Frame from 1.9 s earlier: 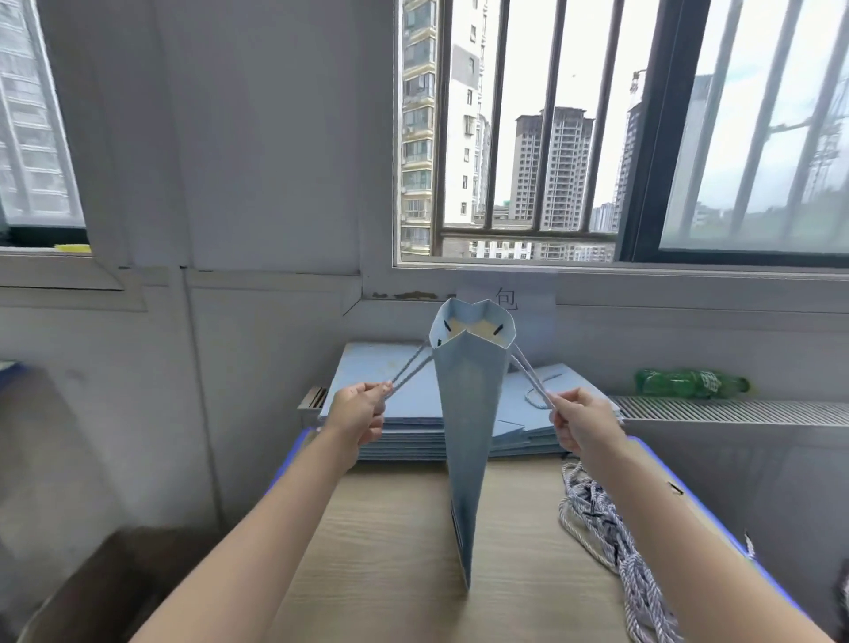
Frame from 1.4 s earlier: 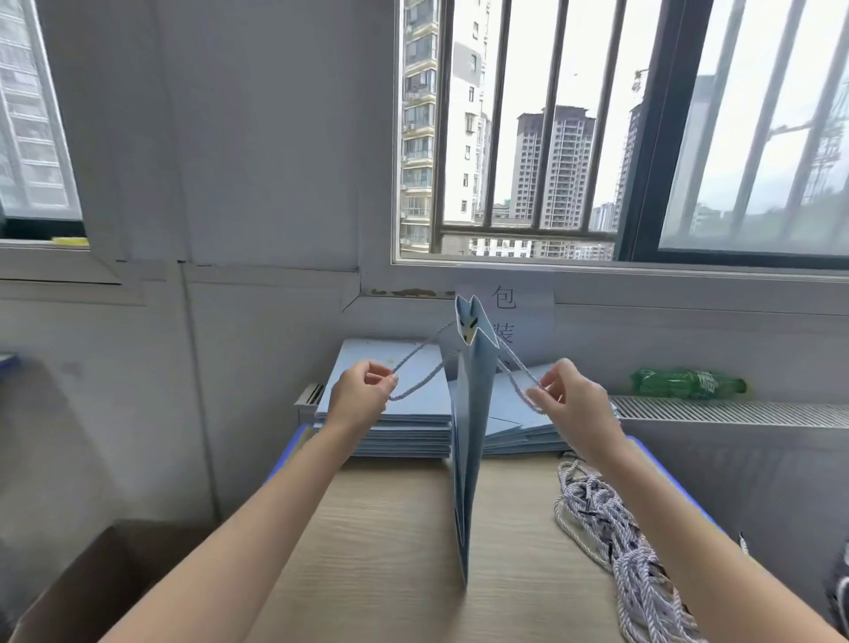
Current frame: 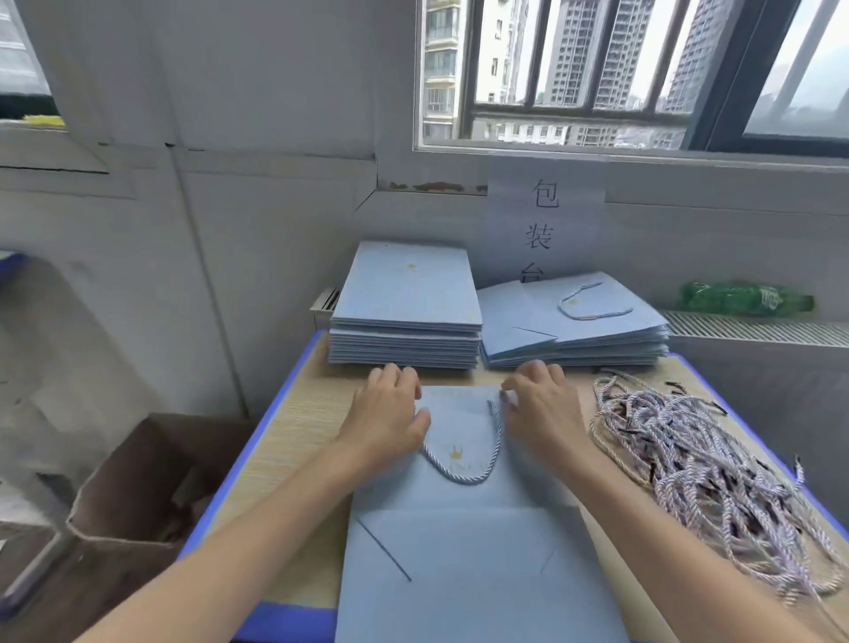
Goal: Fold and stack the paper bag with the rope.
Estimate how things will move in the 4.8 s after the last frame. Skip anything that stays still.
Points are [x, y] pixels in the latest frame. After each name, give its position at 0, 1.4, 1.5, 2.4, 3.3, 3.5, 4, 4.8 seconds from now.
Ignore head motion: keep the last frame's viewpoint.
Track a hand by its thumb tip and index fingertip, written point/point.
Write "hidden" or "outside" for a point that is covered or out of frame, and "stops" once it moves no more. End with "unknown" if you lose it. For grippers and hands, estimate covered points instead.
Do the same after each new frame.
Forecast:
light blue paper gift bag: [471, 524] [465, 525] [466, 518] [416, 499] [554, 293] [549, 307] [547, 311] [562, 307]
left hand: [426, 402]/[417, 390] [477, 410]/[467, 370] [479, 410]/[469, 370] [466, 397]/[467, 360] [536, 326]/[543, 304] [532, 329]/[534, 330] [504, 302]/[507, 293] [356, 270]/[338, 288]
right hand: [507, 391]/[507, 388] [475, 400]/[476, 374] [490, 410]/[480, 369] [487, 393]/[485, 366] [625, 288]/[628, 290] [622, 313]/[630, 315] [596, 305]/[601, 304] [469, 279]/[476, 295]

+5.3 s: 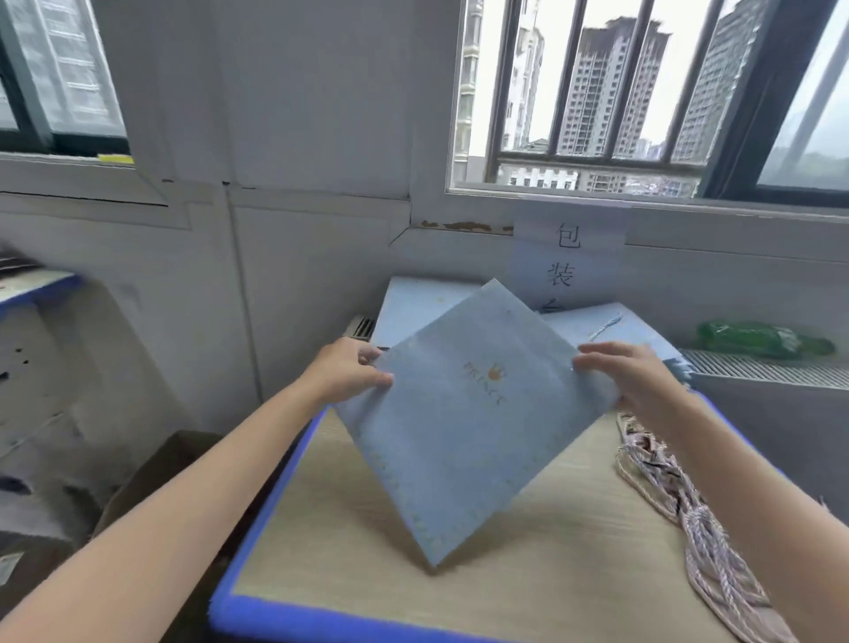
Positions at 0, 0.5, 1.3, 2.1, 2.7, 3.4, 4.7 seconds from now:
light blue paper gift bag: [471, 411] [457, 507] [390, 484] [391, 485] [419, 487] [424, 489] [421, 476]
silver twisted rope handle: hidden hidden [522, 462] [572, 501] [568, 505] [593, 480] [573, 485]
left hand: [398, 380]/[393, 375] [576, 507]/[545, 462] [550, 482]/[525, 453] [552, 489]/[553, 485] [536, 503]/[523, 460] [534, 568]/[502, 480] [485, 498]/[473, 508]
right hand: [570, 365]/[568, 352] [643, 471]/[659, 495] [547, 481]/[534, 476] [608, 447]/[593, 416] [553, 451]/[553, 452] [499, 515]/[499, 524] [482, 511]/[498, 530]

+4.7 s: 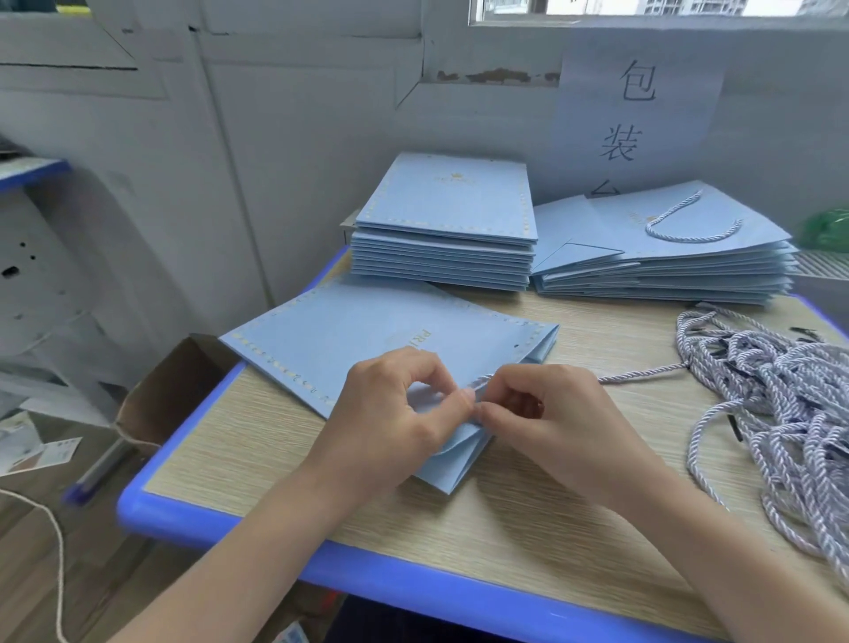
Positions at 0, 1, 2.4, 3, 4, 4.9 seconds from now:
light blue paper gift bag: [391, 361] [376, 373] [383, 376] [381, 376] [382, 364] [398, 264]
silver twisted rope handle: [604, 379] [522, 382] [494, 436] [474, 440] [475, 441] [474, 452]
left hand: [474, 391]/[460, 404] [523, 403]/[507, 352] [524, 384]/[529, 369] [492, 355]/[512, 336] [492, 375]/[486, 380] [443, 92]/[467, 59]
right hand: [472, 408]/[490, 431] [543, 378]/[536, 367] [557, 336]/[551, 351] [515, 373]/[517, 373] [513, 398]/[491, 382] [576, 213]/[587, 228]

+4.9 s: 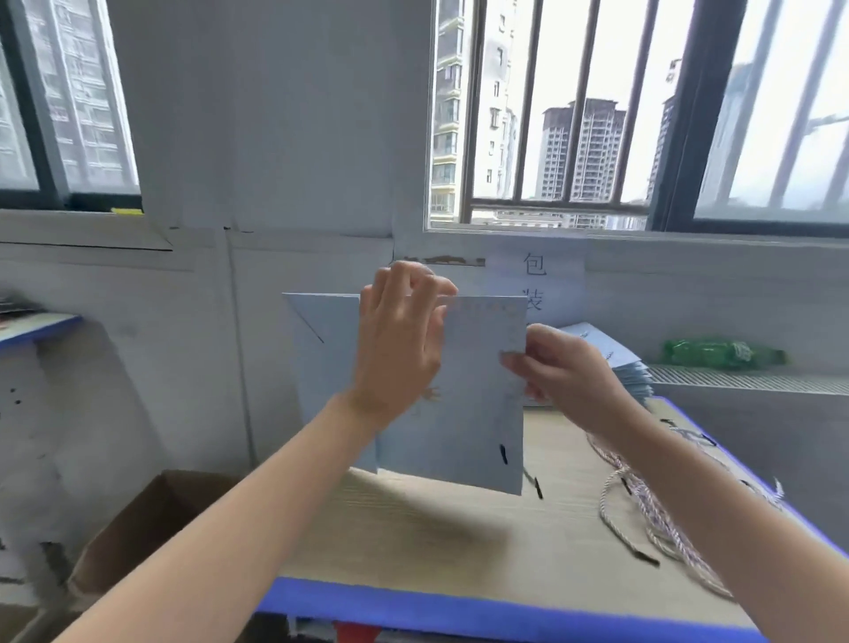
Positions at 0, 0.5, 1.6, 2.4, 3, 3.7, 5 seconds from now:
light blue paper gift bag: [411, 388] [421, 439] [377, 454] [387, 453] [384, 446] [370, 452] [384, 476]
silver twisted rope handle: [608, 514] [608, 514] [547, 441] [522, 443] [498, 438] [462, 445] [458, 450]
left hand: [433, 307]/[445, 296] [533, 496]/[512, 469] [474, 496]/[447, 441] [473, 487]/[452, 443] [442, 449]/[425, 478] [440, 435]/[441, 430] [487, 469]/[460, 459]
right hand: [503, 358]/[510, 365] [552, 450]/[561, 464] [460, 456]/[458, 458] [452, 472]/[437, 479] [443, 463]/[453, 483] [528, 445]/[510, 444] [483, 450]/[464, 460]

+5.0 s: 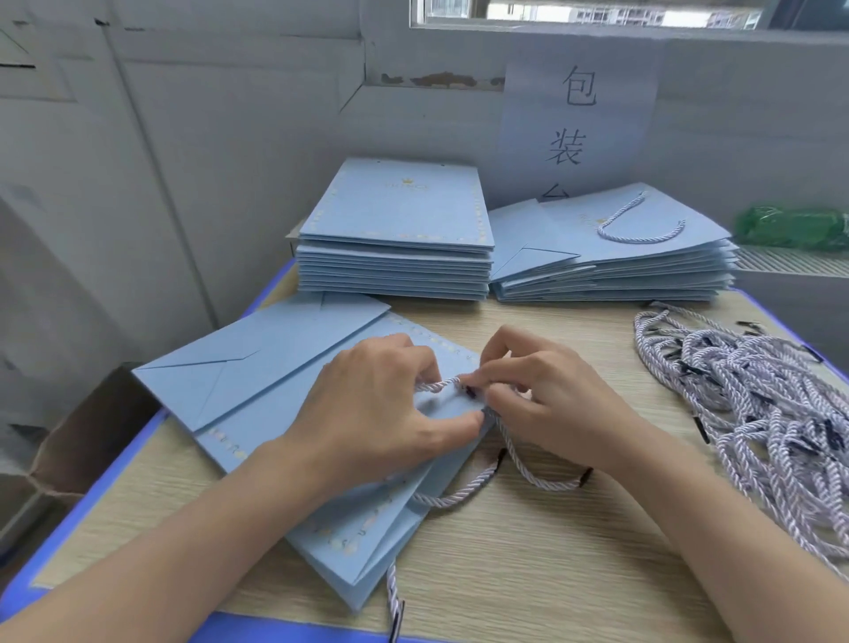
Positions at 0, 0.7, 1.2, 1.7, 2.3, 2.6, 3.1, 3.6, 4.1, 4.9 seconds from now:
light blue paper gift bag: [318, 424] [319, 423] [320, 422] [319, 423] [325, 408] [320, 399] [340, 398] [439, 251] [498, 237] [458, 243]
silver twisted rope handle: [528, 475] [528, 475] [528, 475] [528, 475] [528, 475] [528, 475] [545, 293] [698, 18] [633, 202] [595, 140]
silver twisted rope handle: [440, 387] [451, 400] [451, 400] [449, 401] [470, 382] [447, 390] [461, 333] outside [397, 131] [327, 135]
left hand: [486, 420]/[446, 389] [491, 424]/[455, 393] [490, 420]/[457, 392] [490, 422]/[444, 410] [470, 368]/[424, 396] [475, 401]/[438, 381] [481, 300]/[462, 319] outside [361, 205]/[355, 216] [310, 204]/[296, 214]
right hand: [482, 379]/[452, 388] [464, 378]/[455, 378] [458, 374]/[457, 363] [459, 376]/[461, 380] [473, 377]/[475, 382] [530, 339]/[555, 364] [479, 354]/[510, 414] outside [626, 236]/[646, 252] [595, 166]/[609, 176]

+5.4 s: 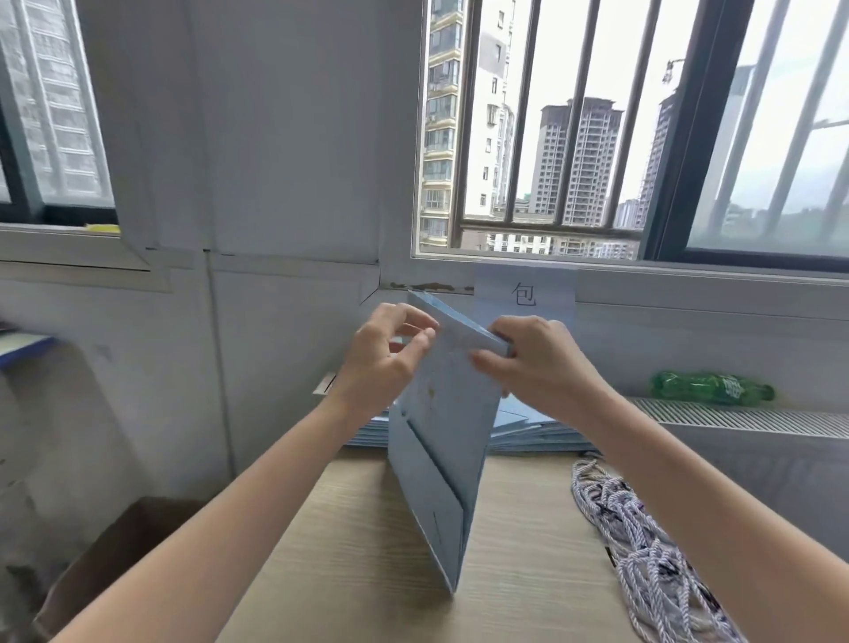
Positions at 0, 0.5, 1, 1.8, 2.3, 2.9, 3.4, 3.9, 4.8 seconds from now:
light blue paper gift bag: [444, 431] [468, 580] [463, 599] [464, 606] [465, 603] outside [466, 391] [530, 390] [543, 385]
silver twisted rope handle: [413, 477] [457, 587] stops
left hand: [434, 329]/[436, 329] [399, 454]/[379, 452] [435, 489]/[431, 447] [465, 469]/[469, 461] [480, 496]/[474, 454] [464, 507]/[458, 486] [501, 334]/[498, 305] [530, 424]/[506, 406] [380, 374]/[356, 368]
right hand: [468, 347]/[497, 361] [505, 451]/[517, 456] [446, 486]/[433, 452] [485, 460]/[473, 459] [479, 485]/[481, 459] [484, 514]/[487, 515] [531, 340]/[543, 341] [590, 386]/[602, 393] [458, 374]/[475, 388]

